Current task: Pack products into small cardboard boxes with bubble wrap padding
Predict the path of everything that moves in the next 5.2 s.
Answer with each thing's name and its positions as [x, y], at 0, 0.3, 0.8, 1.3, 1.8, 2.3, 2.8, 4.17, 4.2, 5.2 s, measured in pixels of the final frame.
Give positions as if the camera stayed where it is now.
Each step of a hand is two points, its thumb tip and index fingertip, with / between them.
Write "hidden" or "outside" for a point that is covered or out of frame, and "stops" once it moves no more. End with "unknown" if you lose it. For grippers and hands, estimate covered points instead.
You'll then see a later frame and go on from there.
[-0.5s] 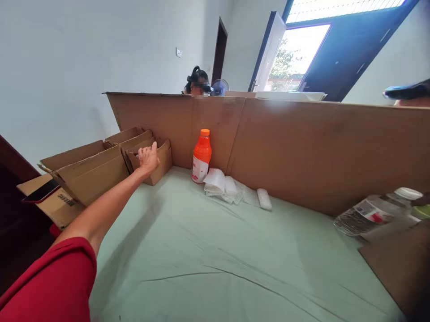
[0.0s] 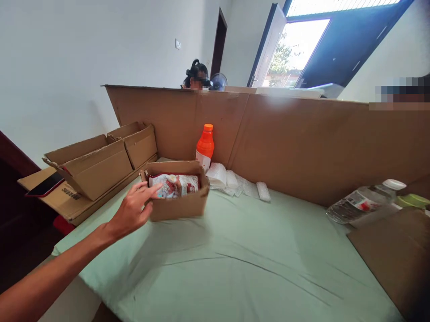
small cardboard box with white and blue snack bags: [176, 191] [192, 246] [191, 241] [215, 218] [207, 226] [209, 220] [218, 218] [221, 188] stops
bubble wrap strip: [258, 191] [258, 191] [258, 191] [258, 191] [258, 191] [291, 273] [297, 280] [221, 282] [220, 281] [219, 314]
left hand: [151, 200]/[165, 183] [129, 243]/[130, 215] [163, 245]/[167, 224] [186, 240]/[182, 229] [179, 238]/[179, 225] [185, 241]/[179, 229] [187, 231]/[184, 220] [179, 291]/[190, 268] [181, 291]/[192, 269] outside

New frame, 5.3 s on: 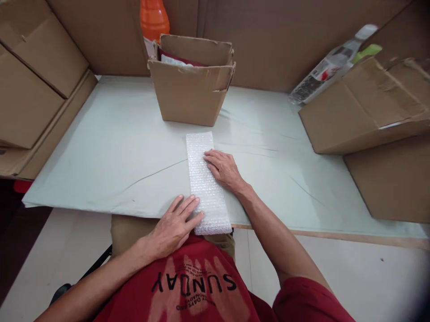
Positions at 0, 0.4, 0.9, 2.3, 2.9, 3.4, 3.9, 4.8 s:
small cardboard box with white and blue snack bags: [192, 82] [192, 82] [192, 82] [192, 82] [192, 82] [192, 82] [199, 87] [197, 130]
bubble wrap strip: [206, 183] [203, 174] [203, 172] [203, 189] [199, 189] [217, 180] [237, 171] [189, 137]
left hand: [188, 228]/[204, 217] [191, 201]/[195, 189] [194, 197]/[194, 181] [196, 204]/[201, 190] [190, 196]/[181, 175] [188, 163]/[185, 139] [188, 86]/[196, 88] [155, 151]/[166, 146]
right hand: [208, 164]/[201, 159] [210, 164]/[203, 158] [219, 208]/[211, 201] [216, 203]/[209, 194] [210, 194]/[206, 186] [222, 185]/[221, 181] [245, 176]/[243, 175] [198, 131]/[198, 134]

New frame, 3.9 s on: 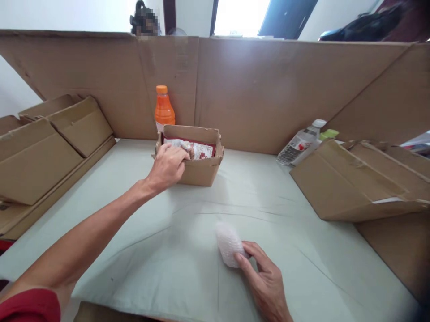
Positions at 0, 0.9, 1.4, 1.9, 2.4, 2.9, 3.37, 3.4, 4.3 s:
small cardboard box with white and blue snack bags: [191, 157] [183, 203] [189, 201] [236, 211] [257, 227] outside [359, 244] stops
bubble wrap strip: [229, 244] [180, 202] [183, 203] [228, 208] [260, 228] hidden hidden hidden hidden
left hand: [181, 160]/[188, 161] [139, 225]/[150, 223] [146, 230]/[140, 207] [192, 221]/[192, 206] [220, 233]/[216, 221] [262, 287]/[270, 271] [233, 295]/[243, 285] [230, 297]/[242, 287] unknown
right hand: [239, 251]/[237, 249] [189, 197]/[188, 198] [243, 236]/[244, 218] [259, 250]/[264, 240] [297, 291]/[316, 239] outside outside outside [208, 263]/[205, 249]

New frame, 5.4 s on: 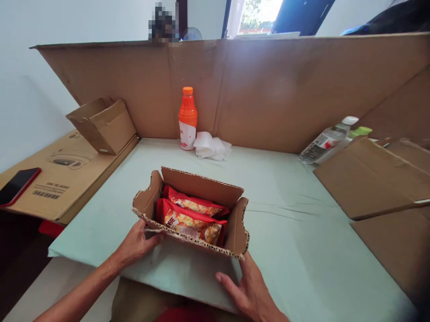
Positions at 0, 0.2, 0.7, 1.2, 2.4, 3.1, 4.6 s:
small cardboard box with red and yellow snack packets: [192, 216] [195, 181] [188, 169] hidden [188, 173] [193, 172] [185, 164]
bubble wrap strip: hidden hidden [226, 145] [252, 157] [267, 196] [267, 196] hidden
bubble wrap strip: hidden hidden [212, 140] [212, 140] [245, 151] [266, 154] [263, 187]
left hand: [162, 231]/[161, 224] [174, 202]/[168, 193] [173, 194]/[165, 192] unknown
right hand: [221, 270]/[229, 233] [219, 217]/[222, 194] [233, 168]/[228, 161] [267, 153]/[261, 157] [257, 146]/[252, 150] [270, 148]/[268, 151] unknown

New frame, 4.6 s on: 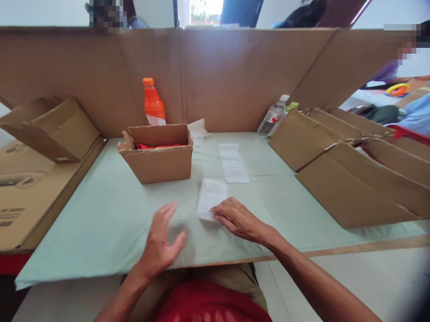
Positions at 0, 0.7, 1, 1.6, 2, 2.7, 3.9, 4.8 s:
small cardboard box with red and yellow snack packets: [159, 154] [159, 154] [159, 154] [159, 154] [159, 154] [162, 187] [149, 193] [208, 190]
bubble wrap strip: hidden [207, 212] [208, 234] [207, 236] [214, 227] hidden [166, 198] [218, 197]
left hand: [176, 226]/[173, 203] [199, 228]/[198, 207] [199, 239]/[203, 219] [199, 235]/[194, 211] [184, 196]/[184, 175] [145, 214]/[158, 205] [139, 216]/[148, 207] [172, 219]/[169, 211]

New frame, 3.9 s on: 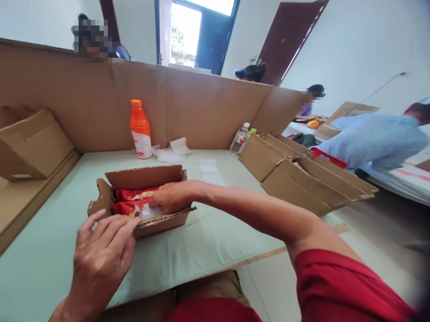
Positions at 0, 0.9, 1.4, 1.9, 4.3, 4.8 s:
small cardboard box with red and yellow snack packets: [142, 204] [195, 199] [214, 216] [279, 196] [238, 153] [238, 153]
small cardboard box with red snack packets: [34, 145] [34, 145] [34, 145] hidden [45, 138] [106, 172]
bubble wrap strip: [152, 211] [202, 206] [221, 225] [277, 195] hidden hidden
left hand: [130, 230]/[141, 218] [160, 232]/[157, 223] [181, 246]/[174, 249] [243, 199]/[235, 184] [55, 121]/[41, 111] [74, 185]/[81, 181]
right hand: [163, 207]/[157, 211] [218, 217]/[217, 211] [242, 241]/[240, 199] unknown

